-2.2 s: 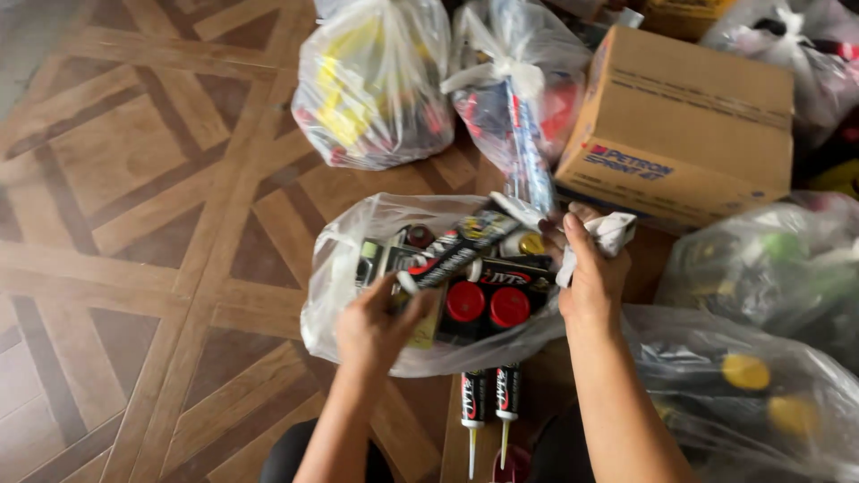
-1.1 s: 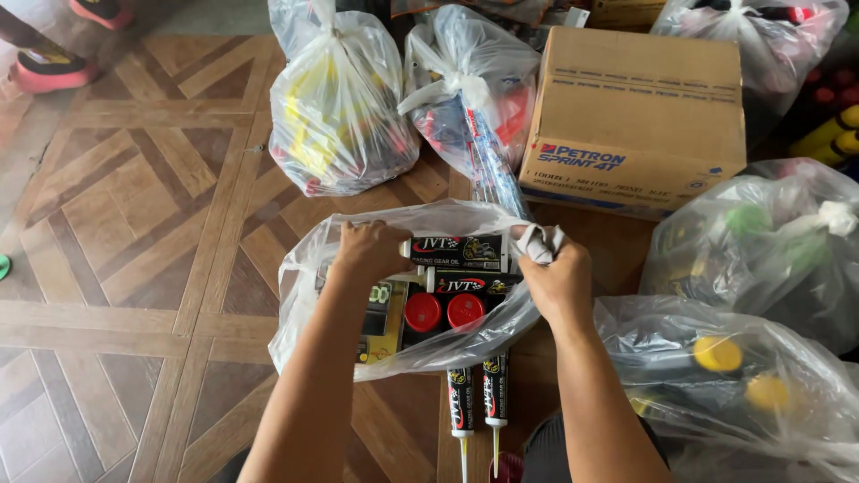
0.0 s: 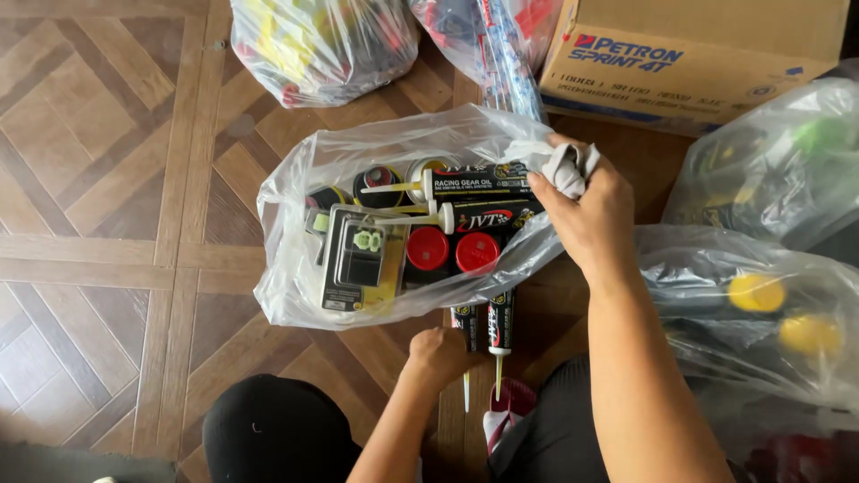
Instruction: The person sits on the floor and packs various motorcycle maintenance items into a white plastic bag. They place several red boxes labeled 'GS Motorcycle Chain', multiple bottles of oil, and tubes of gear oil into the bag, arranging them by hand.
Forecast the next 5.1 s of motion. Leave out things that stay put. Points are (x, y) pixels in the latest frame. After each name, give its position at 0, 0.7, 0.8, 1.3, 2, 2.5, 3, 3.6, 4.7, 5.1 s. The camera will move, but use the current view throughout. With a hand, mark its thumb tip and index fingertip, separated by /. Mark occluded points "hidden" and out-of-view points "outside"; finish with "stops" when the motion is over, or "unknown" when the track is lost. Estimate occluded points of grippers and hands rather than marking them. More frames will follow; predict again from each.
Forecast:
white plastic bag of motorcycle supplies: (403, 221) (416, 225) (409, 222) (435, 220) (414, 226) (412, 233) (416, 235) (411, 233) (414, 225) (414, 225)
white wiping cloth: (564, 165) (615, 154) (604, 156) (474, 219) (578, 164) (572, 179) (597, 165) (581, 175) (624, 138) (616, 148)
black JVT gear oil tube: (464, 323) (458, 401) (446, 347) (452, 198) (447, 251) (457, 240) (517, 223) (518, 250) stops
black JVT gear oil tube: (501, 319) (501, 319) (501, 319) (501, 319) (501, 319) (501, 319) (501, 319) (509, 311) (576, 102) (551, 228)
left hand: (482, 355)/(463, 350) (408, 435)/(412, 402) (401, 407)/(427, 336) (436, 296)/(413, 230) (408, 300)/(398, 249) (421, 288)/(421, 242) (502, 233)/(522, 210) (529, 354)/(525, 320) (603, 210)/(554, 139) (535, 311)/(515, 224)
right hand: (527, 181)/(548, 144) (575, 148)/(610, 100) (585, 140)/(594, 100) (415, 248)/(419, 203) (547, 167)/(576, 143) (578, 202)/(582, 184) (564, 182)/(574, 165) (559, 198)/(561, 180) (628, 116)/(591, 110) (670, 117)/(599, 97)

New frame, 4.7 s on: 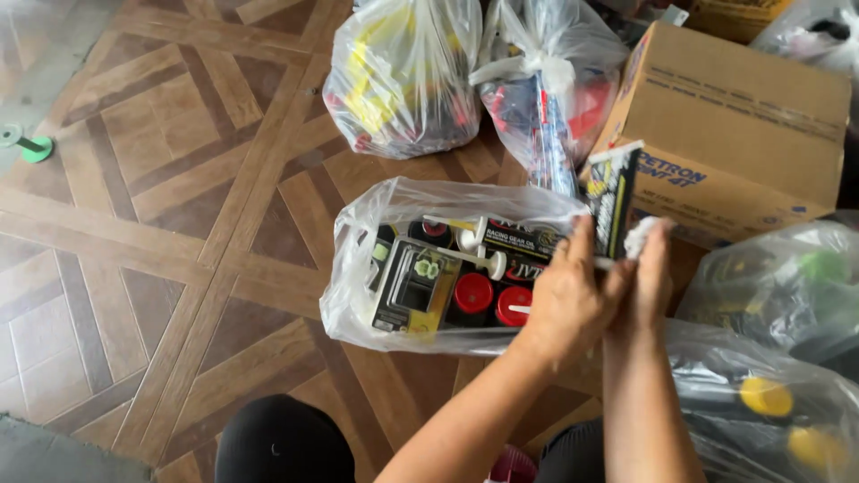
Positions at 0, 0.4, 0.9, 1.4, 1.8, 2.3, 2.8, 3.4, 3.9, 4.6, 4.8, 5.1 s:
white plastic bag of motorcycle supplies: (450, 268) (450, 268) (450, 268) (450, 268) (450, 268) (466, 282) (448, 282) (455, 299) (445, 314) (467, 306) (476, 311) (493, 311)
white wiping cloth: (642, 236) (632, 243) (613, 253) (610, 255) (610, 260) (609, 266) (617, 257) (633, 270) (677, 290) (683, 287) (684, 292) (683, 297)
black JVT gear oil tube: (608, 201) (573, 298) (602, 220) (514, 258) (520, 237) (521, 245) (521, 245) (521, 245) (521, 245) (536, 251) (547, 253) (536, 253)
left hand: (620, 291)/(584, 226) (554, 367)/(546, 288) (561, 280)/(590, 242) (443, 298)/(480, 258) (482, 279)/(496, 256) (378, 268)/(380, 250) (355, 271)/(343, 267) (320, 249)/(329, 257) (303, 246)/(314, 257) (470, 258)/(492, 248) (531, 253)/(543, 235) (520, 249)/(494, 230)
right hand: (647, 219)/(615, 208) (680, 226)/(622, 200) (659, 204)/(614, 204) (656, 221)/(607, 197) (655, 221)/(611, 206) (642, 220)/(611, 234) (600, 239)/(613, 236) (622, 251)/(632, 251) (661, 265)/(689, 270) (659, 264)/(684, 275) (656, 268)/(687, 274) (649, 266)/(679, 279)

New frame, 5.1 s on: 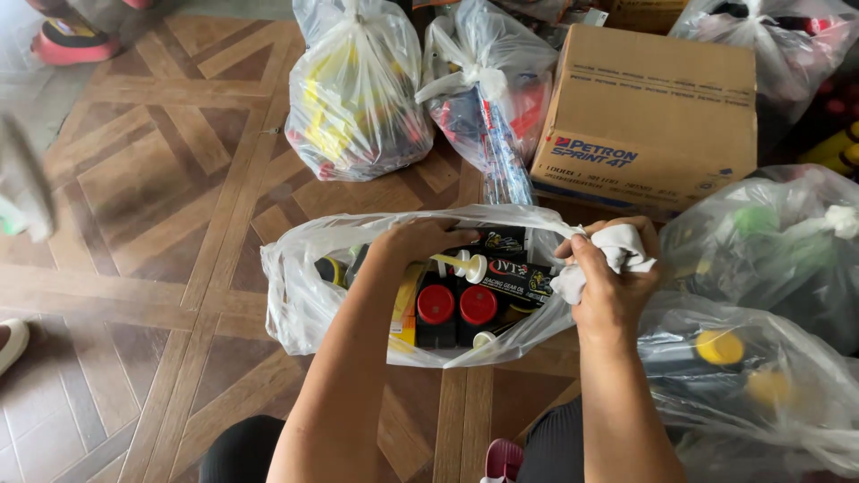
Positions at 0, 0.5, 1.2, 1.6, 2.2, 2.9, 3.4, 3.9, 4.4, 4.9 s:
white plastic bag of motorcycle supplies: (423, 287) (426, 285) (426, 297) (419, 295) (396, 298) (382, 291) (407, 289) (412, 287) (400, 287) (389, 278)
white wiping cloth: (607, 258) (613, 255) (601, 251) (619, 244) (597, 271) (597, 269) (564, 265) (568, 274) (632, 238) (604, 263)
black JVT gear oil tube: (497, 241) (485, 247) (465, 243) stops
left hand: (475, 238)/(455, 225) (467, 271)/(451, 258) (370, 368)/(376, 354) (313, 234)/(310, 212) (301, 294)/(221, 253) (315, 304)/(303, 284) (278, 301)/(265, 291) (287, 299)/(276, 295) (255, 256)/(252, 248) (288, 231)/(288, 209)
right hand: (574, 234)/(601, 241) (584, 231)/(611, 236) (583, 236)/(599, 229) (598, 236)/(615, 221) (592, 269)/(604, 246) (595, 257)/(607, 232) (532, 263)/(581, 240) (547, 275)/(578, 266) (594, 223)/(641, 182) (613, 254)/(612, 219)

